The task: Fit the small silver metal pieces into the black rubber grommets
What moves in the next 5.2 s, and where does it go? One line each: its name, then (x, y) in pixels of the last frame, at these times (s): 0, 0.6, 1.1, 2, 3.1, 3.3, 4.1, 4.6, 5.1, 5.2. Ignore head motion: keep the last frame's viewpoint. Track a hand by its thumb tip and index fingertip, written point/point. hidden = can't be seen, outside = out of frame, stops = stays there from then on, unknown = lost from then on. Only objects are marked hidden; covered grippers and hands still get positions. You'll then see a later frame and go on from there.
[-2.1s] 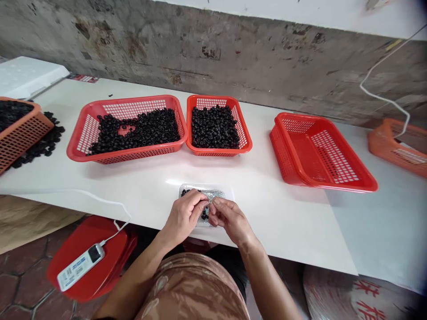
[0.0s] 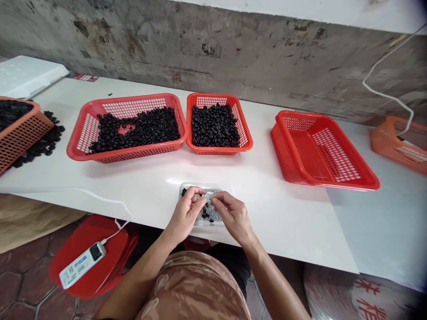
black rubber grommet: hidden (202, 200) (207, 212) (202, 202) (211, 205) (211, 203) (209, 201) (209, 202) (207, 198) (209, 196)
left hand: (206, 197)/(206, 196) (204, 203)/(205, 190) (207, 214)/(211, 201) (203, 201)/(204, 199) (210, 204)/(212, 206) (211, 203)/(212, 208) (209, 203)/(209, 189) (210, 204)/(211, 192) (209, 198)/(203, 189) (210, 198)/(203, 189)
right hand: (213, 199)/(211, 202) (214, 204)/(211, 209) (207, 215)/(209, 214) (211, 203)/(212, 201) (216, 205)/(207, 202) (215, 205)/(207, 202) (215, 202)/(211, 204) (216, 202)/(214, 207) (211, 203)/(206, 196) (210, 202)/(206, 194)

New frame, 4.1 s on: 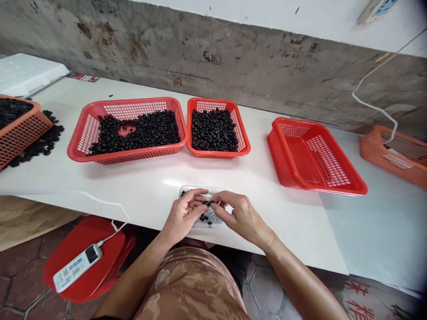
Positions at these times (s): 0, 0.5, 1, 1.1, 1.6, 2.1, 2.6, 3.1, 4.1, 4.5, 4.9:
black rubber grommet: (208, 204) (209, 205) (207, 201) (208, 199) (212, 203) (212, 202) (211, 201) (210, 206) (221, 192) hidden hidden
left hand: (208, 205)/(208, 192) (210, 207)/(210, 195) (209, 201)/(202, 192) (210, 200)/(203, 192) (213, 201)/(213, 204) (212, 204)/(215, 206) (211, 200)/(215, 202) (215, 206)/(218, 211) (181, 197)/(185, 196) (173, 198)/(173, 193) (158, 158)/(153, 147)
right hand: (214, 204)/(210, 207) (215, 205)/(213, 209) (210, 206)/(206, 199) (210, 205)/(206, 196) (210, 207)/(206, 197) (216, 204)/(208, 200) (207, 205)/(205, 193) (208, 212)/(203, 200) (215, 193)/(214, 180) (243, 151)/(244, 145) (245, 172)/(242, 170)

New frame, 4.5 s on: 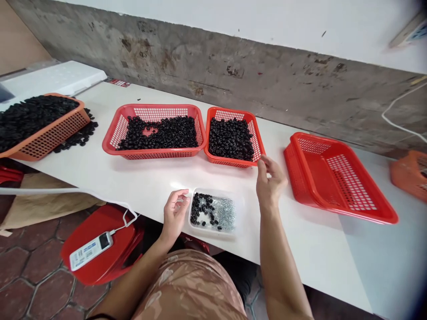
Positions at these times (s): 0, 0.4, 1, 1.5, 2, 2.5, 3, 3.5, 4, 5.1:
large pinkish-red basket of black grommets: (155, 132) (153, 132) (153, 150) (157, 152) stops
left hand: (188, 197)/(188, 192) (177, 159)/(174, 148) (174, 170)/(169, 174) (156, 152)/(146, 145) (165, 150)/(152, 145) (172, 155)/(163, 145) (160, 144)/(155, 153) (225, 209)/(214, 209) (216, 180)/(210, 179) (157, 142)/(160, 151)
right hand: (261, 161)/(261, 155) (259, 182)/(256, 180) (254, 180)/(252, 180) (255, 180)/(252, 180) (253, 181)/(250, 180) (251, 180)/(248, 181) (250, 180)/(247, 180) (250, 180)/(247, 180) (248, 181)/(246, 181) (246, 181)/(244, 181)

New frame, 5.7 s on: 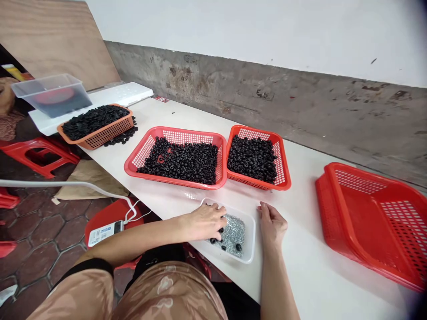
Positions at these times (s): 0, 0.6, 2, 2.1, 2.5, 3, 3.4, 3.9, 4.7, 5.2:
left hand: (222, 237)/(221, 224) (185, 169)/(179, 162) (192, 161)/(191, 162) (179, 165)/(172, 154) (179, 173)/(177, 169) (183, 156)/(182, 159) (231, 229)/(230, 222) (173, 199)/(177, 196) (192, 159)/(190, 151) (191, 161)/(186, 160)

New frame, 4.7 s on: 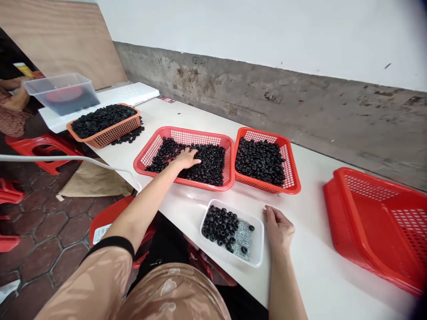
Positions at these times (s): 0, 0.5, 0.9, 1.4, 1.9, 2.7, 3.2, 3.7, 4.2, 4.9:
clear plastic parts tray: (232, 233) (232, 233) (232, 233) (232, 233) (232, 233) (232, 233) (240, 239) stops
left hand: (200, 160)/(197, 152) (198, 162)/(193, 161) (205, 151)/(200, 156) (233, 226)/(232, 214) (219, 180)/(222, 181) (209, 203)/(218, 196) (223, 203)/(229, 205) (229, 212)/(227, 199) (206, 178)/(203, 168) (211, 166)/(207, 167)

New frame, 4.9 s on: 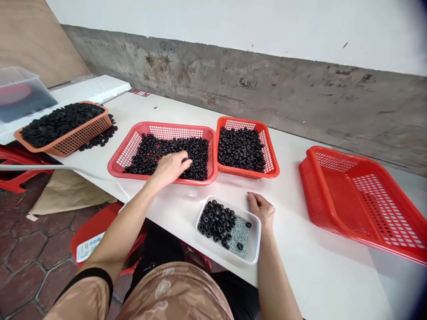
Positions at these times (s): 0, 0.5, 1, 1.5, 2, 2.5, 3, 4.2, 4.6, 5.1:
clear plastic parts tray: (229, 229) (231, 232) (226, 226) (222, 207) stops
black rubber grommet: hidden hidden hidden hidden hidden hidden (243, 190) (255, 171) (261, 166) (265, 164)
small silver metal piece: hidden hidden hidden hidden hidden hidden hidden (259, 174) (263, 170) (266, 165)
left hand: (192, 162)/(188, 163) (224, 223)/(222, 215) (210, 215)/(219, 210) (225, 206)/(226, 209) (236, 219)/(234, 222) (238, 206)/(240, 208) (243, 193)/(250, 193) (259, 174)/(259, 177) (261, 168)/(262, 170) (263, 164)/(265, 166)
right hand: (249, 194)/(248, 194) (249, 194)/(249, 194) (249, 216)/(248, 211) (250, 194)/(247, 192) (257, 182)/(251, 184) (252, 201)/(247, 202) (243, 213)/(241, 215) (262, 179)/(259, 177) (268, 168)/(257, 174) (266, 168)/(263, 169)

